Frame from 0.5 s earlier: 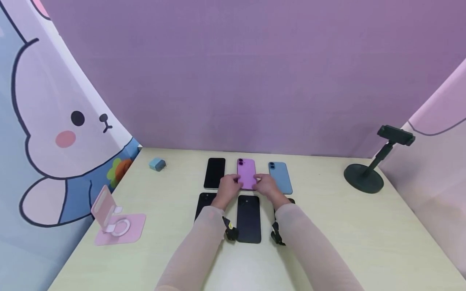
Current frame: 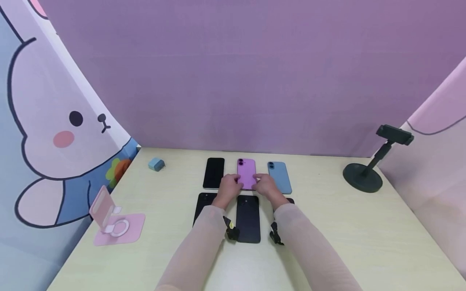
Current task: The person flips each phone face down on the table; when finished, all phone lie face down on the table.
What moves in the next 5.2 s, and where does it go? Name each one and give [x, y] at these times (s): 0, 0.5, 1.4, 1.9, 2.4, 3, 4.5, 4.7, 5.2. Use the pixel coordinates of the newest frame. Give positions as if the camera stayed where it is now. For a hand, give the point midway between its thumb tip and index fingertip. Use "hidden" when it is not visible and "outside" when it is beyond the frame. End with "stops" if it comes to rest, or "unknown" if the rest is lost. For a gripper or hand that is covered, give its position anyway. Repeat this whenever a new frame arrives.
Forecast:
left hand: [240, 180] [234, 178] [204, 180] [204, 182] [205, 182] [210, 178] [208, 170] [206, 172] [203, 176]
right hand: [252, 181] [247, 177] [218, 181] [221, 183] [220, 182] [216, 173] [213, 177] stops

